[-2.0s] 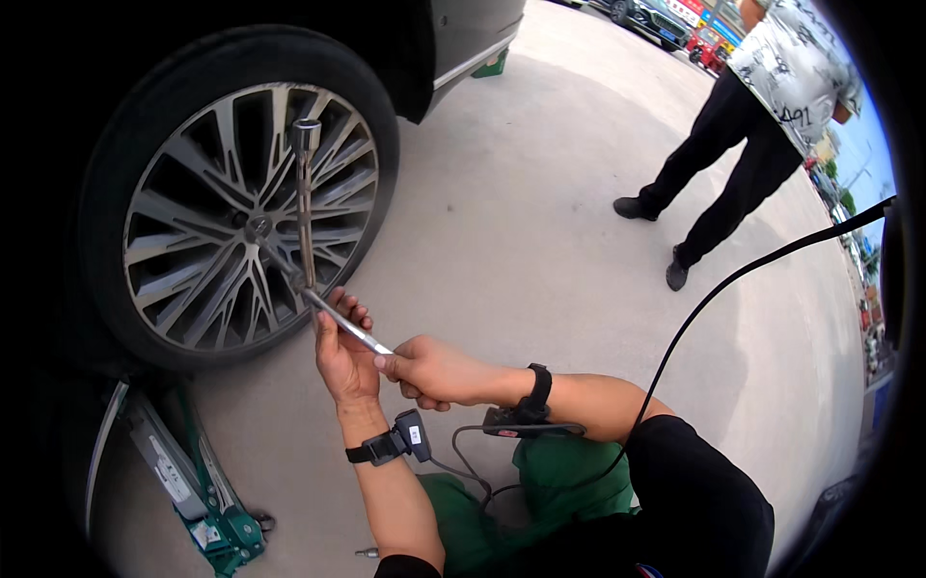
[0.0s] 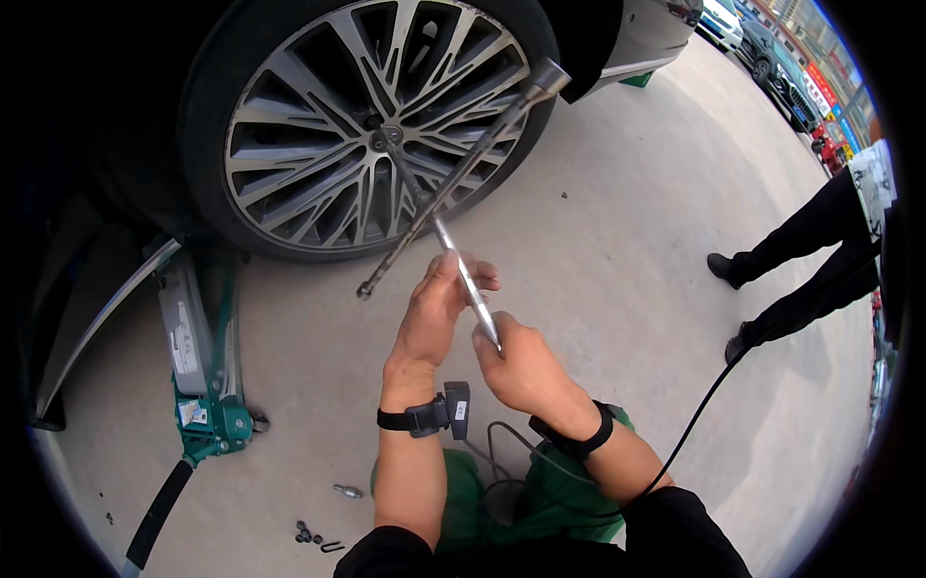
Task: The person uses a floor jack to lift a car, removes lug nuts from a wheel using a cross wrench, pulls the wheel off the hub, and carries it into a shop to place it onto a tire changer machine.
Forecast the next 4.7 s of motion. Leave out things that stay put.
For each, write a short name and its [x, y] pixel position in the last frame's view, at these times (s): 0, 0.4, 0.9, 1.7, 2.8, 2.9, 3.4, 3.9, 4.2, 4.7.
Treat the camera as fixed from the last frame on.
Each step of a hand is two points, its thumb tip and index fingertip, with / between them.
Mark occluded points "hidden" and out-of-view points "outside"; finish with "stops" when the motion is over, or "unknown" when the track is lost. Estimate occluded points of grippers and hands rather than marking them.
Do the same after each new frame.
chrome cross lug wrench: [431, 211] [432, 212] [429, 212] [427, 216] [488, 248] [481, 238] [463, 231] [465, 220] [457, 221] [466, 229]
left hand: [447, 252]/[476, 258] [433, 249]/[488, 257] [425, 252]/[487, 254] [419, 253]/[488, 252] [492, 267]/[515, 262] [483, 261]/[505, 250] [471, 260]/[484, 240] [488, 266]/[501, 246] [473, 264]/[490, 252] [473, 266]/[502, 258]
right hand: [479, 340]/[477, 346] [472, 337]/[472, 342] [468, 338]/[467, 339] [480, 322]/[474, 325] [537, 344]/[546, 358] [528, 330]/[537, 345] [516, 306]/[522, 323] [516, 309]/[505, 319] [493, 330]/[497, 343] [485, 332]/[488, 335]

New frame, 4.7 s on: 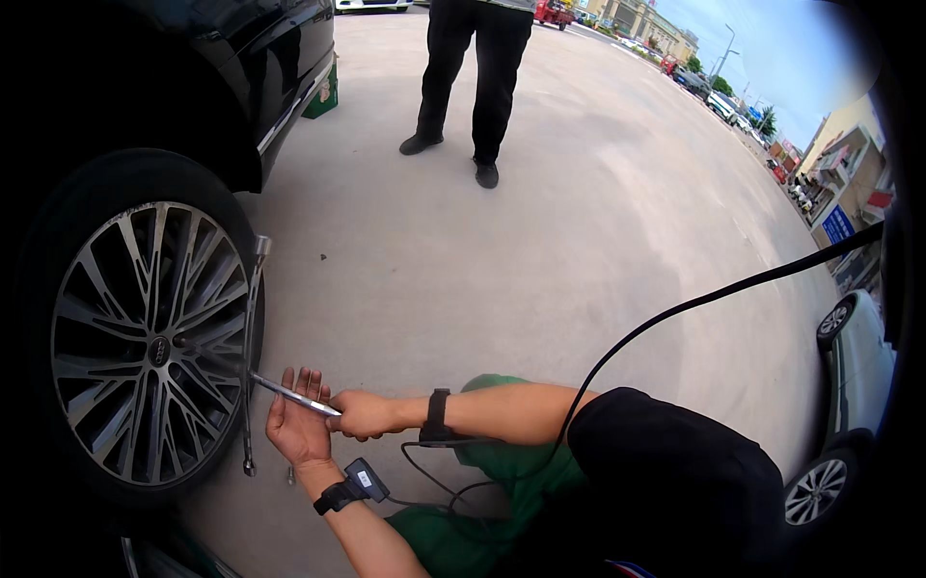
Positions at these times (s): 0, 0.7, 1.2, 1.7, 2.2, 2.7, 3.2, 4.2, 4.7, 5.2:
chrome cross lug wrench: [250, 374] [250, 373] [246, 374] [249, 379] [251, 379] [250, 375] [248, 384] [283, 379] [238, 357] [235, 364]
left hand: [275, 396]/[291, 369] [284, 389]/[294, 368] [287, 385]/[295, 368] [282, 390]/[295, 372] [284, 393]/[298, 375] [278, 391]/[295, 372] [274, 394]/[290, 372] [323, 370]/[339, 375] [280, 369]/[295, 354] [272, 377]/[285, 356]
right hand: [333, 427]/[339, 426] [343, 420]/[348, 408] [343, 410]/[351, 410] [346, 418]/[357, 418] [350, 416]/[359, 410] [344, 410]/[350, 407] [331, 407]/[333, 422] [377, 398]/[394, 403] [328, 394]/[347, 403] [319, 403]/[331, 404]

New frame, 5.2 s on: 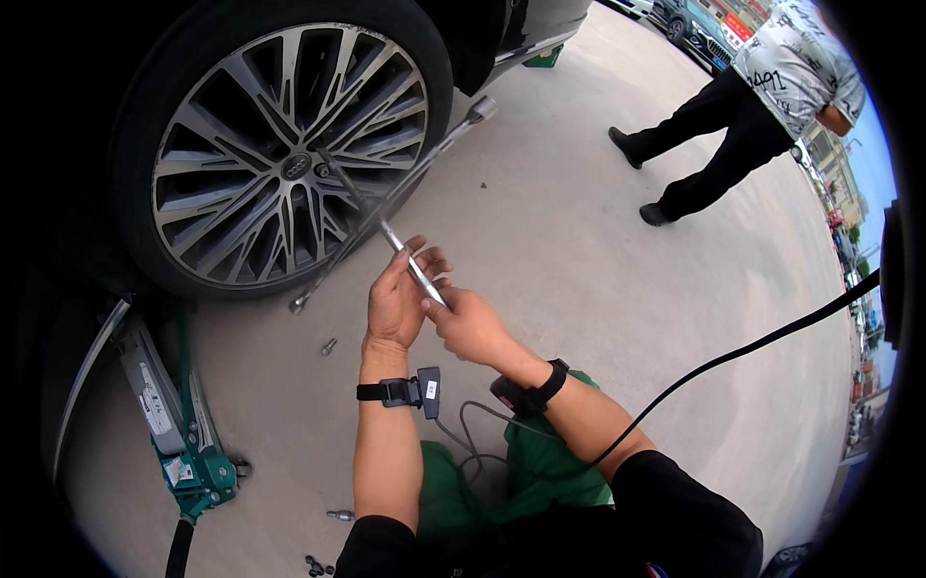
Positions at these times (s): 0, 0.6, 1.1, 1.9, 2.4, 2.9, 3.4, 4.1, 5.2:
chrome cross lug wrench: [378, 217] [373, 214] [371, 213] [392, 202] [384, 207] [378, 207] [357, 224] [383, 235] [360, 261]
left hand: [407, 249]/[430, 240] [409, 247]/[438, 242] [403, 247]/[437, 242] [405, 243]/[446, 242] [381, 247]/[431, 243] [375, 247]/[428, 244] [369, 251]/[418, 244] [398, 257]/[430, 253] [384, 274]/[399, 284]
right hand: [432, 300]/[440, 308] [447, 312]/[449, 320] [451, 310]/[448, 317] [465, 304]/[455, 306] [425, 311]/[424, 317] [424, 315]/[424, 308] [425, 325]/[430, 306] [445, 319]/[450, 322] [429, 326]/[437, 342]

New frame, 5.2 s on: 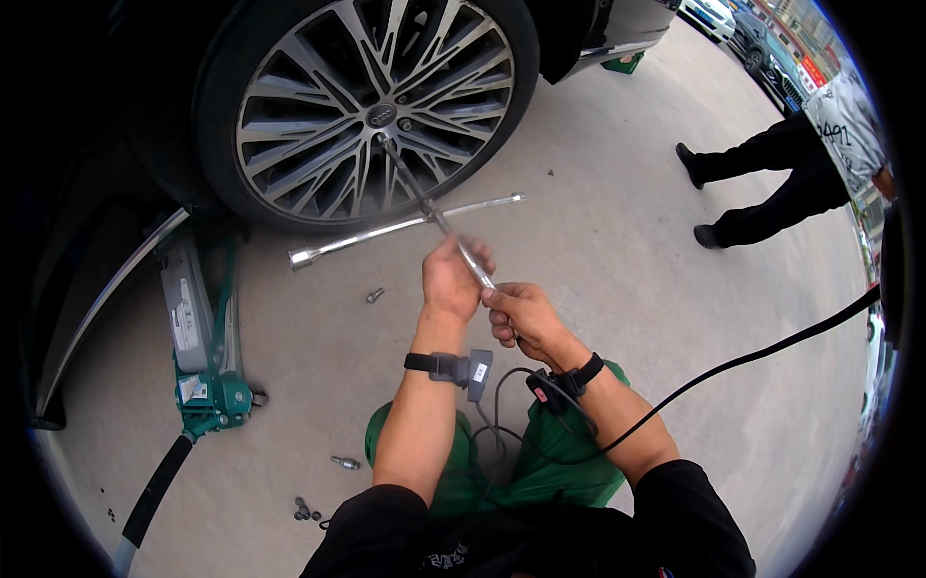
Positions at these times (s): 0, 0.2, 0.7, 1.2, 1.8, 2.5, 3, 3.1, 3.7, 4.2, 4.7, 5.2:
chrome cross lug wrench: [433, 215] [427, 215] [427, 211] [432, 207] [433, 219] [422, 212] [423, 214] [425, 210] [421, 211] [421, 207] [412, 220] [418, 212]
left hand: [451, 233]/[465, 245] [446, 232]/[458, 245] [434, 223]/[451, 237] [436, 218]/[447, 233] [443, 231]/[461, 246] [440, 238]/[463, 242] [452, 236]/[469, 239] [450, 232]/[471, 233] [444, 231]/[465, 236] [439, 231]/[461, 236] [431, 240]/[453, 251] [427, 234]/[461, 239]
right hand: [487, 289]/[490, 306] [481, 289]/[485, 305] [467, 279]/[469, 299] [468, 284]/[464, 297] [465, 299]/[471, 301] [479, 298]/[482, 301] [474, 303]/[480, 308] [488, 293]/[482, 301] [475, 310]/[475, 312] [477, 301]/[465, 307] [460, 318]/[474, 314] [484, 285]/[459, 295]

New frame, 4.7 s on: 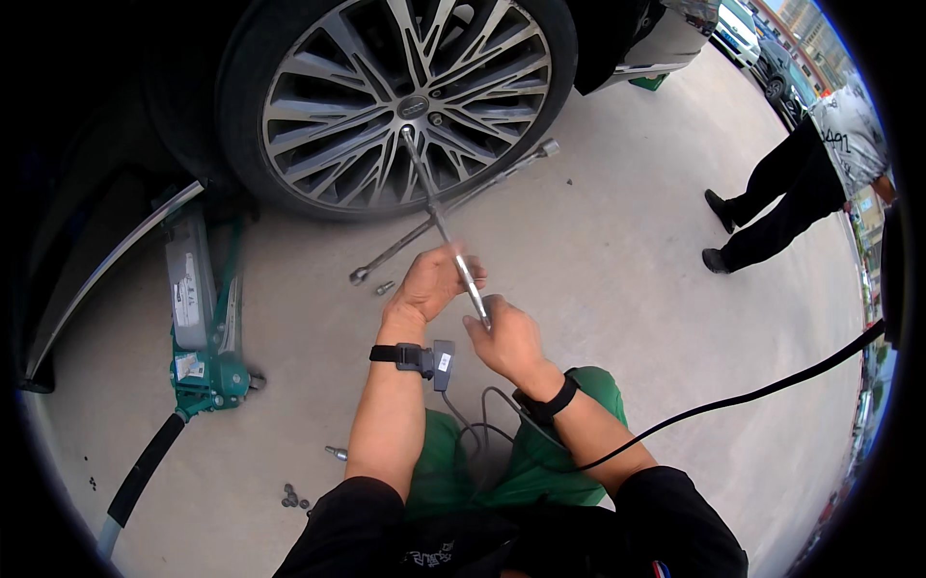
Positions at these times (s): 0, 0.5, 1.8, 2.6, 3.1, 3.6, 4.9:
chrome cross lug wrench: [437, 214] [442, 206] [498, 221] [614, 319] hidden hidden [609, 319]
silver lug bolt: [385, 288] [385, 288] [385, 288] [385, 288] [391, 278] [318, 439] [318, 439]
left hand: [455, 235]/[474, 249] [452, 229]/[484, 237] [535, 255]/[552, 259] [501, 355]/[493, 332] [452, 238]/[431, 222] [446, 222]/[429, 203] [385, 237]/[388, 237]
right hand: [476, 317]/[489, 314] [503, 286]/[478, 293] [570, 292]/[570, 311] [610, 315]/[612, 313] [402, 284]/[395, 270] [324, 403]/[328, 401] [444, 122]/[439, 130]

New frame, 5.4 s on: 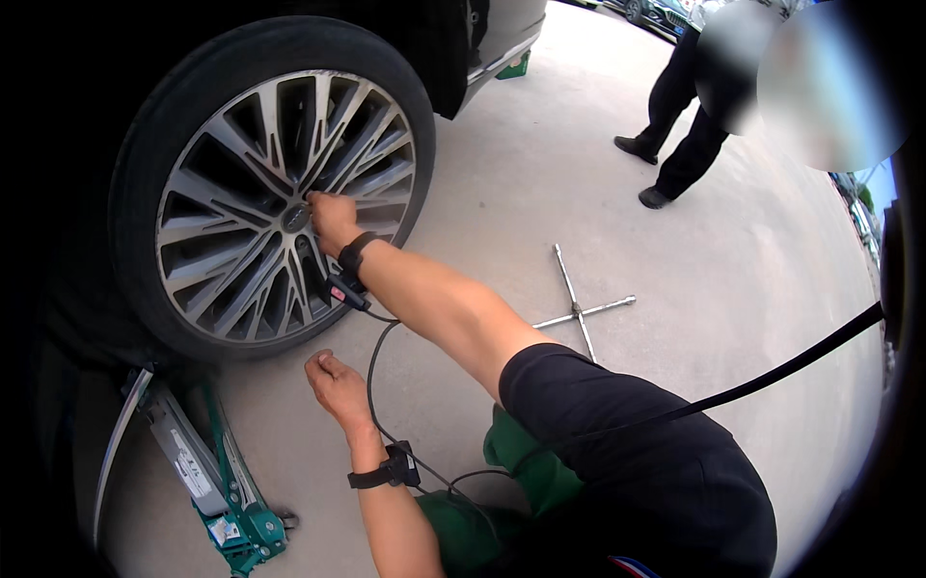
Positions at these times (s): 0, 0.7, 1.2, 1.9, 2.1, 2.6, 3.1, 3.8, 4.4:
handful of silver lug bolts: [311, 198] [317, 201] [317, 267] [297, 251] [305, 243] [332, 281] [372, 457] [385, 577] [385, 577]
left hand: [314, 363]/[319, 360] [312, 360]/[317, 359] [310, 362]/[314, 362] [291, 377]/[299, 374] [294, 373]/[303, 371] [292, 368]/[299, 365] [254, 369]/[264, 371] [252, 412]/[254, 412] [254, 438]/[258, 416]
right hand: [297, 203]/[293, 208] [329, 194]/[325, 203] [307, 244]/[306, 249] [298, 246]/[299, 244] [298, 243]/[301, 237] [331, 265]/[330, 271] [363, 460]/[367, 458] [393, 543]/[376, 533] [319, 498]/[308, 491]

